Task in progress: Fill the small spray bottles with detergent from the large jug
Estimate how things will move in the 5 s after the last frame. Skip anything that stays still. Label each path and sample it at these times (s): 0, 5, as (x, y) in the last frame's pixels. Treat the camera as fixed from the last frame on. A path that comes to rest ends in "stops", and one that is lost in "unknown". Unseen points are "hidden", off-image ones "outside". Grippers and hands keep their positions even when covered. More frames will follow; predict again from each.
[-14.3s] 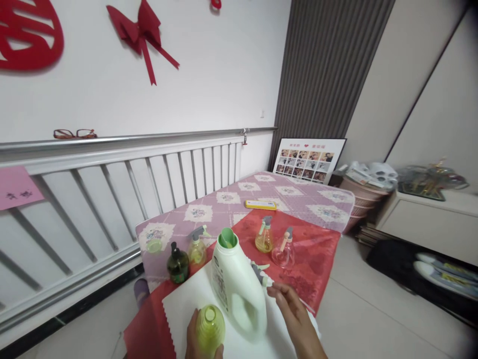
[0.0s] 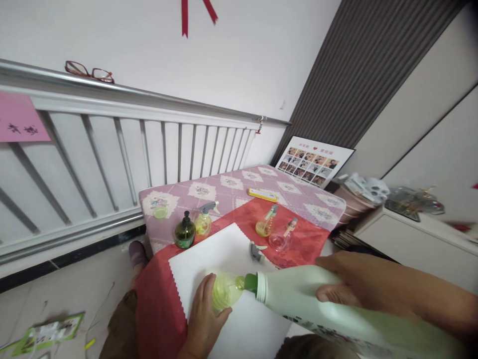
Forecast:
grey trigger spray head with tube: (256, 252) (314, 245)

